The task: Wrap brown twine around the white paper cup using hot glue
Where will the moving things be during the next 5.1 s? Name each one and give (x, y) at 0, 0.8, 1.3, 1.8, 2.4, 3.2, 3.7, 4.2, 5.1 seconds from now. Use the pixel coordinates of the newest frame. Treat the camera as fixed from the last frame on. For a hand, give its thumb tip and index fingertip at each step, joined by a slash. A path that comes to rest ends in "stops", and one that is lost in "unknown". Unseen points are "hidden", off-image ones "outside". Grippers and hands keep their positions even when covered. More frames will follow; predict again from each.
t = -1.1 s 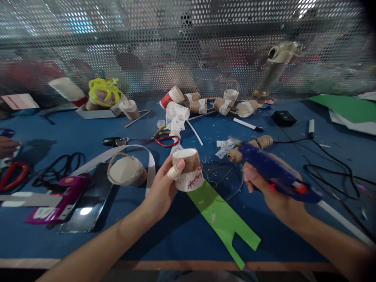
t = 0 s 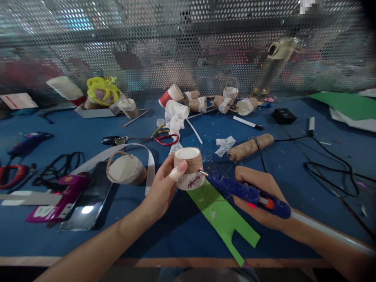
white paper cup partly wrapped in twine: (189, 168) (188, 169) (189, 168) (189, 169) (189, 168) (188, 168) (198, 170) (201, 172) (206, 179)
blue hot glue gun: (246, 193) (245, 189) (246, 193) (246, 190) (245, 189) (241, 182) (245, 173) (246, 170) (246, 165)
brown twine strand: (226, 172) (227, 170) (227, 170) (227, 170) hidden hidden (219, 186) (219, 188) (224, 178)
left hand: (186, 160)/(191, 153) (183, 158)/(190, 151) (184, 159)/(191, 151) (181, 156)/(192, 153) (177, 155)/(188, 151) (178, 154)/(188, 151) (194, 163)/(192, 153) (203, 170)/(197, 156) (204, 172)/(204, 161)
right hand: (233, 193)/(251, 198) (235, 192)/(249, 194) (235, 195)/(252, 197) (235, 193)/(250, 196) (235, 192)/(249, 195) (234, 188)/(245, 193) (218, 190)/(223, 176) (220, 178)/(225, 177) (223, 175)/(234, 174)

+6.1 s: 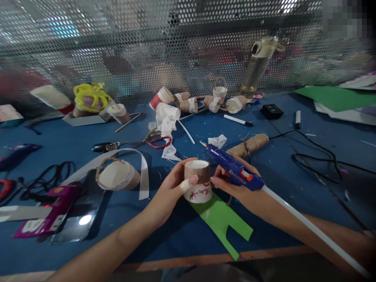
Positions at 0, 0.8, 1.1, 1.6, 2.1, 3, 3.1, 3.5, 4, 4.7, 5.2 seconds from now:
white paper cup partly wrapped in twine: (197, 181) (198, 179) (199, 179) (195, 180) (187, 175) (181, 169) stops
blue hot glue gun: (234, 168) (235, 167) (238, 168) (236, 168) (236, 181) (239, 194) (239, 195) (239, 192) (239, 190) (239, 193) (239, 194)
left hand: (197, 174)/(196, 161) (196, 177)/(195, 161) (196, 180)/(196, 161) (191, 171)/(193, 159) (182, 164)/(191, 159) (177, 164)/(181, 152) (178, 164)/(181, 152) (176, 164)/(181, 152) (171, 161)/(180, 149) (169, 160)/(182, 153) (169, 160)/(182, 154)
right hand: (211, 178)/(221, 175) (214, 176)/(223, 173) (215, 177)/(224, 175) (211, 178)/(218, 174) (214, 190)/(220, 185) (225, 195)/(240, 196) (225, 196)/(240, 196) (228, 193)/(241, 193) (228, 191)/(242, 193) (227, 193)/(243, 194) (225, 194)/(241, 196)

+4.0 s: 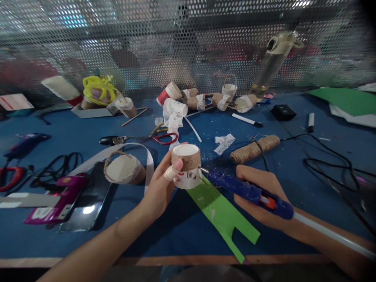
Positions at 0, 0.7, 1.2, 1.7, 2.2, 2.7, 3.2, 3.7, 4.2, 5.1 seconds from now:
white paper cup partly wrapped in twine: (187, 166) (188, 168) (188, 168) (186, 169) (188, 169) (186, 167) (193, 169) (194, 170) (195, 171) (201, 175)
blue hot glue gun: (248, 192) (248, 195) (248, 196) (248, 191) (248, 195) (249, 179) (239, 178) (247, 174) (247, 167) (245, 160)
brown twine strand: hidden hidden hidden hidden hidden (221, 184) (222, 189) (216, 184) (216, 176) (218, 176)
left hand: (179, 158)/(188, 146) (177, 156)/(189, 150) (177, 156)/(189, 151) (180, 155)/(187, 154) (179, 156)/(191, 153) (176, 155)/(186, 152) (192, 160)/(191, 153) (195, 163)/(193, 153) (195, 163)/(194, 156) (198, 167)/(200, 161)
right hand: (235, 191)/(252, 195) (234, 193)/(253, 196) (233, 195)/(251, 198) (234, 192)/(250, 196) (234, 194)/(252, 197) (235, 180)/(244, 186) (215, 201)/(219, 174) (217, 186)/(224, 177) (219, 177)/(229, 174) (219, 173)/(227, 173)

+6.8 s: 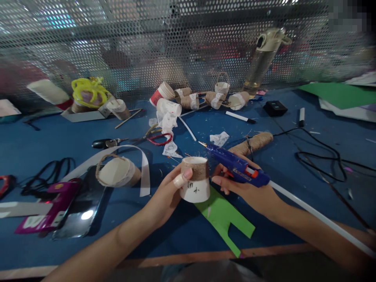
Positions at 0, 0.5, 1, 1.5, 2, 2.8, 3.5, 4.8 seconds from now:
white paper cup partly wrapped in twine: (195, 179) (185, 174) (186, 171) (181, 167) stops
blue hot glue gun: (236, 165) (243, 160) (264, 171) (243, 178) (241, 186) (241, 188) (239, 188) (238, 187)
brown twine strand: (211, 179) (210, 168) (215, 177) (209, 180) (212, 186) (212, 187) (211, 188) (206, 183)
left hand: (192, 168)/(201, 164) (173, 156)/(190, 159) (175, 156)/(188, 154) (170, 152)/(184, 151) (172, 157)/(184, 156) (171, 157)/(182, 148) (171, 156)/(183, 152) (173, 157)/(178, 147)
right hand: (211, 179)/(223, 171) (216, 171)/(225, 169) (226, 186)/(236, 180) (223, 184)/(231, 183) (226, 190)/(239, 192) (229, 187)/(246, 192) stops

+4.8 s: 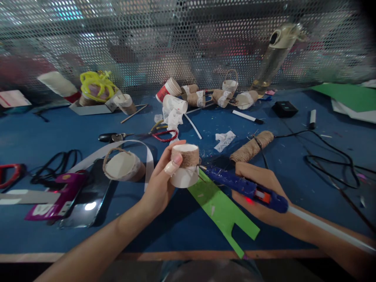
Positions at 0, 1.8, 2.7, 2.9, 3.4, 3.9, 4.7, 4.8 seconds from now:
white paper cup partly wrapped in twine: (184, 165) (193, 166) (199, 170) (201, 171) (204, 174) stops
blue hot glue gun: (244, 187) hidden (247, 163) (247, 160) (248, 160) (247, 160) stops
brown twine strand: (211, 182) hidden (218, 174) stops
left hand: (179, 153)/(184, 144) (191, 159)/(187, 147) (197, 163)/(195, 149) (197, 164)/(196, 150) (199, 165)/(200, 152) stops

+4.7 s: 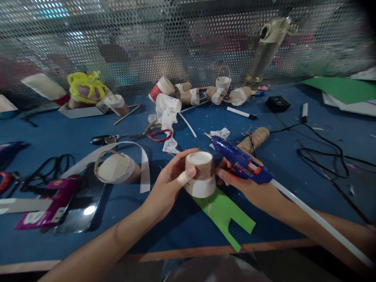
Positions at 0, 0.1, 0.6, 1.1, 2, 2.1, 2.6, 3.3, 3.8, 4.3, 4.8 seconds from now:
white paper cup partly wrapped in twine: (200, 174) (200, 174) (200, 175) (190, 166) (181, 162) stops
blue hot glue gun: (240, 160) (240, 159) (236, 161) (239, 162) (241, 183) (241, 186) (241, 188) (239, 186) (238, 188) (237, 191) (238, 183)
brown twine strand: (216, 172) (215, 171) (214, 172) (208, 167) (220, 167) (220, 168) (220, 170) (221, 168) (221, 168) (221, 173) (219, 165)
left hand: (196, 167)/(197, 152) (195, 165)/(196, 152) (198, 166)/(196, 153) (181, 153)/(192, 150) (171, 151)/(182, 145) (172, 153)/(182, 143) (175, 156)/(182, 145) (173, 154)/(180, 144) (172, 153)/(181, 145) (175, 154)/(183, 143) (169, 151)/(180, 145)
right hand: (216, 171)/(226, 168) (215, 171)/(225, 167) (213, 171)/(224, 169) (215, 170)/(226, 171) (225, 186)/(236, 188) (226, 189)/(239, 190) (230, 187)/(243, 188) (230, 185)/(243, 186) (230, 188)/(244, 187) (229, 189)/(244, 189) (229, 184)/(244, 185)

